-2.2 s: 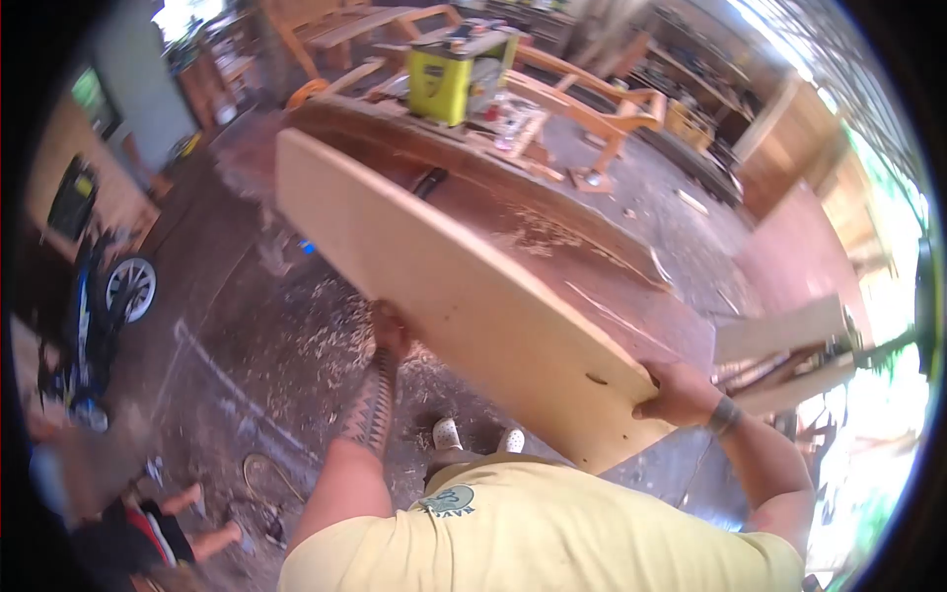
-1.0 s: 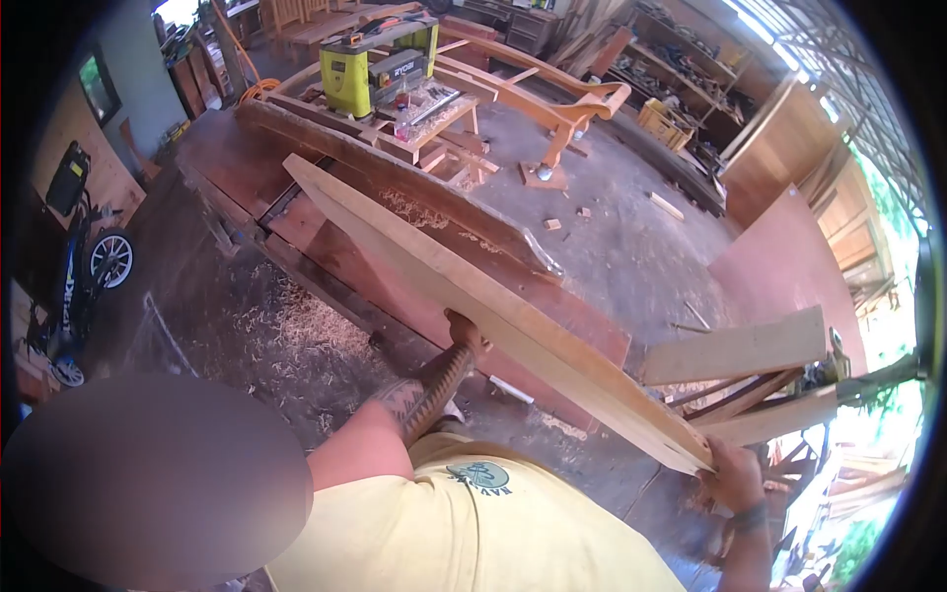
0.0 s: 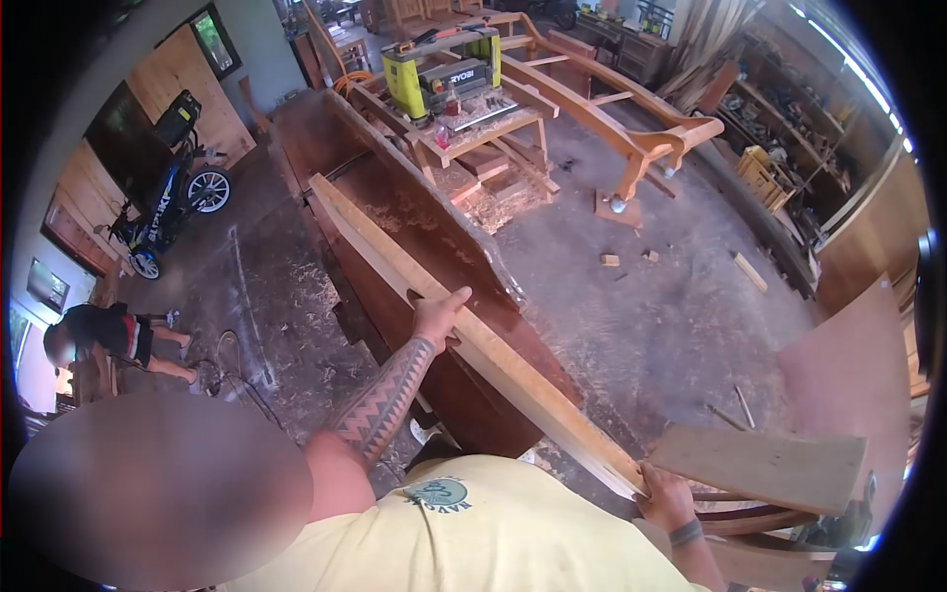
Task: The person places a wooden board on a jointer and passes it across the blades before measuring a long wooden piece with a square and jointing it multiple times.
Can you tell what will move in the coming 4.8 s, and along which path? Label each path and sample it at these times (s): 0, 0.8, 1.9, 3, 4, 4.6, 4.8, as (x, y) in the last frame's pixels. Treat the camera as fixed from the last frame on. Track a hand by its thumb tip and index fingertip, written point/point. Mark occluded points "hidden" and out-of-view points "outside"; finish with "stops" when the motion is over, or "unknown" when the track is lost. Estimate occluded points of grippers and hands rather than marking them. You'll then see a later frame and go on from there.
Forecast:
long pale wooden board: (473, 343) (453, 301) (439, 287) (410, 240) (397, 223) (392, 215) (388, 212)
left hand: (465, 290)/(446, 296) (457, 243)/(440, 252) (436, 225)/(429, 246) (434, 221)/(446, 245) (423, 206)/(431, 227) (419, 201)/(427, 222) (410, 199)/(420, 217)
right hand: (637, 498)/(643, 468) (493, 341)/(499, 287) (461, 290)/(466, 239) (442, 271)/(451, 221) (428, 251)/(437, 208) (427, 241)/(431, 202) (427, 238)/(429, 198)

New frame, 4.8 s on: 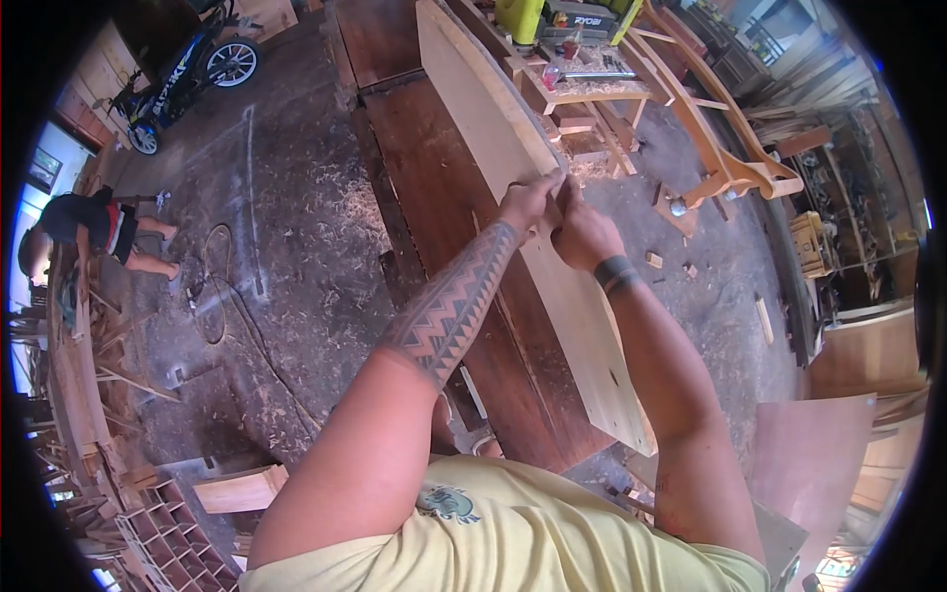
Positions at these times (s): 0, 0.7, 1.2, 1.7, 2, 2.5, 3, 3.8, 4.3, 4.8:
long pale wooden board: (513, 170) (514, 187) (503, 167) (500, 157) (498, 152) (495, 141) (492, 130) (489, 121) (483, 119) (477, 112)
left hand: (557, 169)/(546, 187) (416, 249)/(382, 235) (423, 240)/(390, 249) (422, 236)/(397, 242) stops
right hand: (563, 230)/(577, 176) (553, 210)/(566, 156) (545, 195)/(556, 143) (540, 179)/(548, 132) (537, 172)/(546, 127) (532, 160)/(538, 117) (522, 149)/(533, 106) (515, 123)/(522, 92) (506, 117)/(515, 84) (500, 110)/(507, 76)

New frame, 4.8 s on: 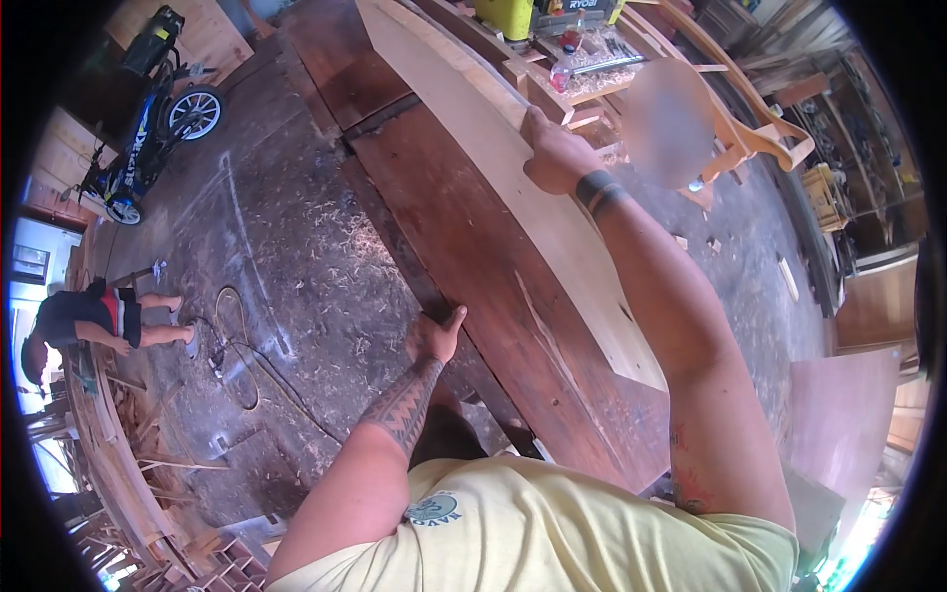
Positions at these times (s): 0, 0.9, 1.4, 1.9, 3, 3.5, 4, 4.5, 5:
long pale wooden board: (511, 166) (482, 122) (460, 89) (455, 90) (443, 77) (438, 72) (430, 65) (423, 57) (422, 55)
left hand: (467, 309)/(437, 318) (388, 245)/(401, 254) (365, 187)/(373, 216) (370, 186)/(376, 221) (370, 181)/(376, 213) stops
right hand: (539, 162)/(538, 111) (527, 141)/(527, 93) (512, 134)/(518, 83) (505, 126)/(511, 75) (485, 102)/(489, 56) (474, 94)/(480, 51) (462, 81)/(468, 39) (453, 66)/(457, 31) (443, 59)/(447, 23)

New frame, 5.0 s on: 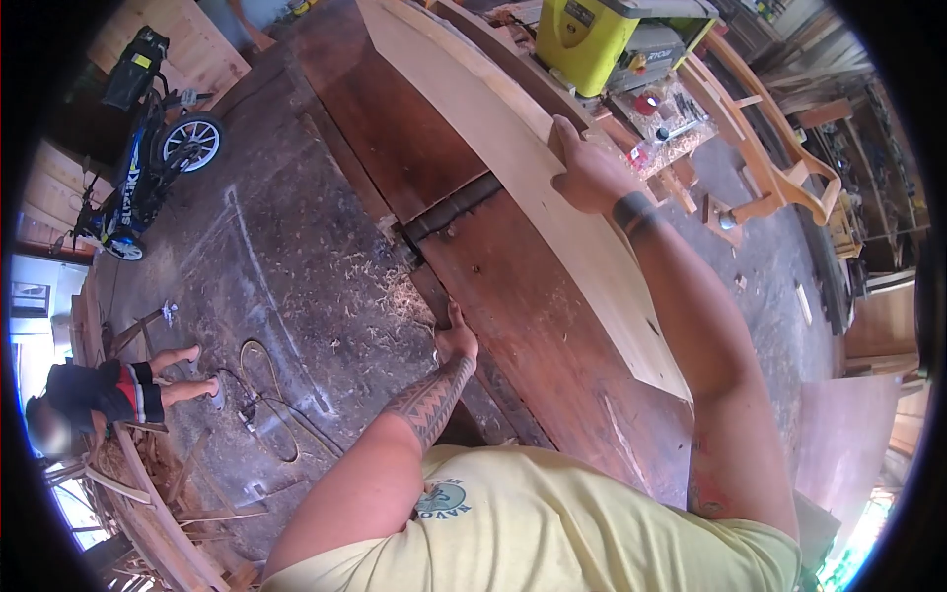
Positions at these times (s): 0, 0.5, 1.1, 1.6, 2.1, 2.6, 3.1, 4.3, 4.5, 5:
long pale wooden board: (533, 166) (523, 155) (509, 142) (497, 125) (480, 102) (460, 87) (459, 82) (439, 67) stops
left hand: (452, 301)/(447, 318) (453, 302)/(447, 317) (455, 303)/(450, 311) (465, 307)/(445, 313) (454, 378)/(456, 368) (349, 169)/(358, 187) (377, 155)/(359, 180) (377, 159)/(349, 190) stops
right hand: (564, 181)/(564, 119) (546, 159)/(547, 100) (534, 132)/(527, 88) (512, 119)/(513, 70) (496, 103)/(498, 56) (485, 96)/(489, 51) (476, 86)/(481, 44) (448, 57)/(451, 24) (445, 54)/(448, 21) (445, 39)/(447, 16)

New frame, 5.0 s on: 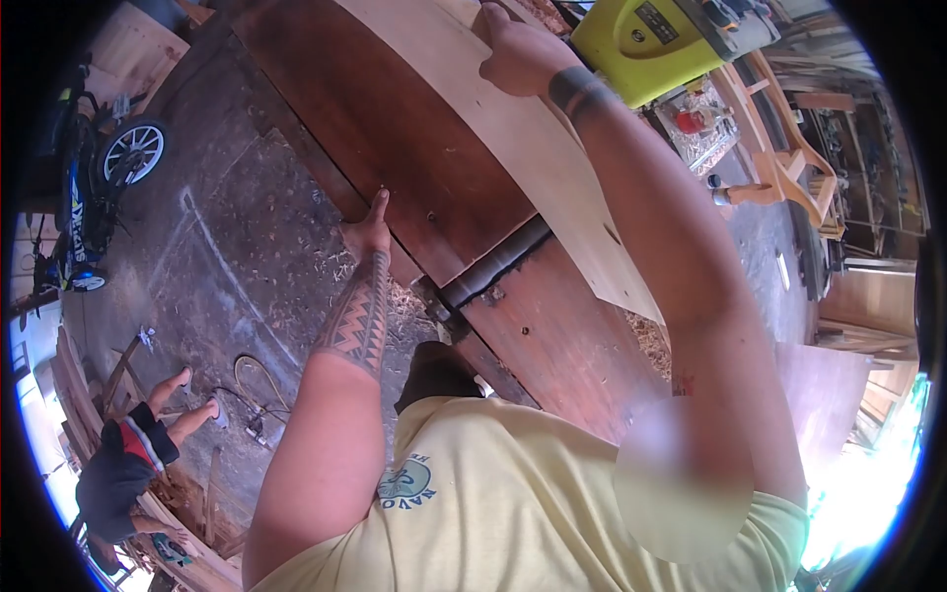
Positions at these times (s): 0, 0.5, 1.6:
long pale wooden board: (485, 86) (477, 80) (460, 67)
right hand: (503, 51)/(499, 9) (472, 46)/(500, 31) outside

